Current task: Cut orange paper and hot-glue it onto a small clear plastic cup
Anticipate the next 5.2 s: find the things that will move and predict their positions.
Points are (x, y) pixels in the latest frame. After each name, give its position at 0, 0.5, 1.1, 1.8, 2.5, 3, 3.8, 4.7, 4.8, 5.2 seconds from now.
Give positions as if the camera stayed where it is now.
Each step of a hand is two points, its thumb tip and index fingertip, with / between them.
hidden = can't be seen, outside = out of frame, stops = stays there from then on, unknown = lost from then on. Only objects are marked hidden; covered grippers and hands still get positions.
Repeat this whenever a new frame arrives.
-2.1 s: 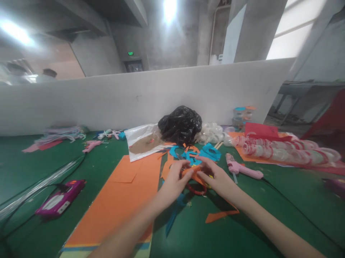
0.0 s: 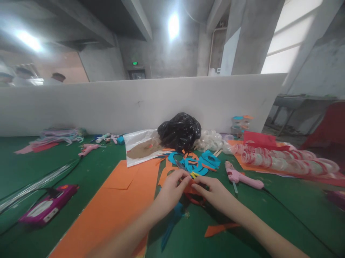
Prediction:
orange paper piece: (190, 187) (190, 183) (196, 186) (191, 180) (175, 159) (171, 154) (170, 155) (174, 155) stops
red and yellow scissors: (195, 186) (195, 186) (195, 186) (195, 186) (192, 183) (200, 165) (202, 181) (200, 184) stops
left hand: (190, 177)/(190, 183) (188, 175)/(188, 182) (195, 178)/(189, 186) (186, 166)/(181, 174) (178, 163)/(174, 169) (172, 160)/(171, 167) (173, 159)/(170, 167) (178, 161)/(173, 171) (179, 161)/(173, 171) (181, 163)/(176, 172)
right hand: (193, 185)/(191, 191) (193, 183)/(195, 191) (198, 177)/(200, 183) (196, 174)/(200, 180) (197, 189)/(195, 186) (204, 171)/(201, 172) (199, 183)/(206, 185) unknown

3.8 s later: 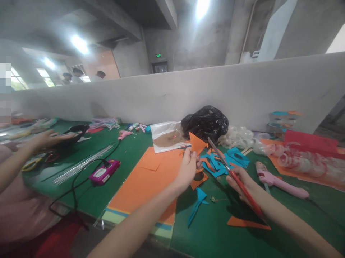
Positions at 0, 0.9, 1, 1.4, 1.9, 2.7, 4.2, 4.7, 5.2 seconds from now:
orange paper piece: (196, 145) (200, 145) (200, 145) (200, 147) (200, 146) (199, 148) (206, 149) (208, 150) (210, 151)
red and yellow scissors: (231, 173) (228, 175) (228, 175) (227, 176) stops
left hand: (199, 149)/(195, 156) (205, 152)/(198, 160) (205, 152)/(198, 160) (207, 154)/(201, 162) (207, 153)/(202, 161) (207, 155)/(199, 163) (209, 157)/(202, 167) (209, 159)/(204, 169) (210, 162)/(210, 171)

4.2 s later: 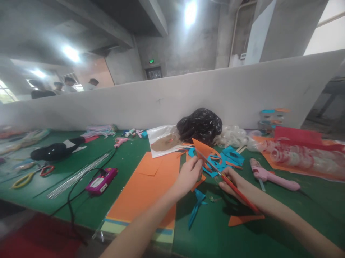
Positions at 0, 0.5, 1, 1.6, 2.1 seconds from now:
orange paper piece: (202, 150) (203, 151) (205, 152) (205, 156) (206, 156)
left hand: (205, 158)/(200, 169) (206, 160)/(201, 171) (206, 163)/(207, 172) (208, 165)/(212, 174) (209, 166)/(206, 179)

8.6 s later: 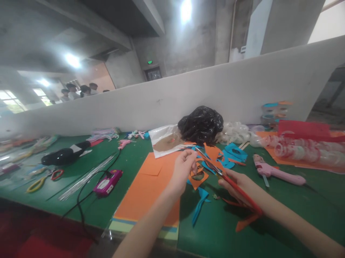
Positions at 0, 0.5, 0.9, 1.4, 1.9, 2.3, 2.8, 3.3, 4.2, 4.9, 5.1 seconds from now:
orange paper piece: (195, 157) (193, 157) (201, 149) (216, 154) (215, 158) (217, 156) (218, 155) (223, 155) (199, 150) (218, 162) (218, 163)
red and yellow scissors: (224, 176) (245, 168) (237, 161) (234, 160) (227, 162) (237, 157) (244, 153) (242, 152) (226, 170) (237, 185) (237, 185)
left hand: (199, 152)/(195, 157) (194, 149)/(191, 156) (203, 144)/(198, 140) (226, 164)/(225, 155) (223, 162)/(222, 162) (223, 165)/(223, 161) (231, 176)/(228, 170) (219, 155)/(225, 149) (196, 147)/(197, 150) (220, 163)/(223, 157) (223, 170)/(223, 158)
right hand: (214, 179)/(226, 186) (228, 158)/(233, 171) (223, 164)/(235, 168) (222, 168)/(231, 166) (226, 170)/(230, 166) (230, 161)/(237, 161) (235, 157)/(242, 159) (234, 157)/(241, 160) (230, 169)/(235, 174) (221, 174)/(220, 163) (223, 173)/(219, 161)

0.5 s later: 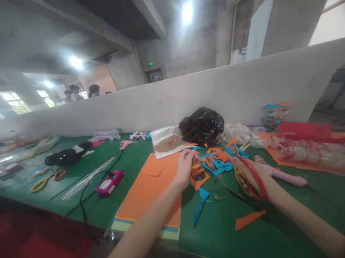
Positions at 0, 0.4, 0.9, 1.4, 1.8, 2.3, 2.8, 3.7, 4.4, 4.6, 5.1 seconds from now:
orange paper piece: (194, 158) (202, 150) (217, 155) (215, 159) (218, 157) (219, 156) (223, 156) (200, 151) (219, 162) stops
red and yellow scissors: (245, 168) (237, 162) (234, 161) (227, 163) (237, 158) (244, 154) (242, 153) (227, 171) (237, 185) stops
left hand: (195, 150)/(192, 156) (204, 145)/(199, 141) (226, 165)/(226, 156) (224, 162)/(223, 163) (224, 166)/(224, 162) (232, 177)/(228, 171) (220, 156)/(226, 150) (197, 148)/(198, 151) (221, 164)/(223, 158) (224, 171)/(224, 159) (226, 171)/(220, 159)
right hand: (229, 159)/(234, 172) (224, 165)/(236, 169) (222, 169)/(232, 167) (227, 170)/(230, 166) (231, 162)/(238, 162) (235, 158)/(242, 160) (234, 158)/(242, 161) (230, 170)/(236, 175) (222, 175)/(221, 163) (224, 174)/(220, 162) (223, 172)/(223, 161)

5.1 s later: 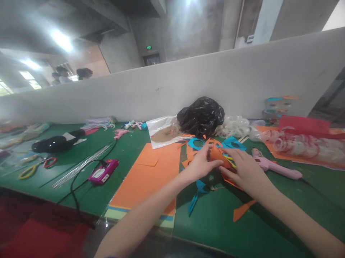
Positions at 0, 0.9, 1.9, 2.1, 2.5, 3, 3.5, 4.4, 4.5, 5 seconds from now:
orange paper piece: (217, 155) (227, 157) (227, 167) (224, 164) (219, 166) (218, 166) (213, 175) (213, 176) (217, 180) (214, 178)
left hand: (224, 162)/(218, 150) (224, 161)/(223, 152) (223, 159)/(216, 161) (220, 155)/(214, 158) (193, 138)/(193, 140) (186, 140)/(188, 142) (188, 146)/(189, 147) (231, 128)/(236, 125) (236, 126)/(238, 123) (232, 118)/(237, 117)
right hand: (221, 164)/(221, 153) (238, 149)/(230, 149) (228, 150)/(228, 146) (227, 150)/(229, 146) (222, 158)/(220, 151) (223, 160)/(217, 154) (219, 167)/(213, 162) (221, 167)/(211, 164) (220, 168)/(208, 163) (219, 168)/(210, 167)

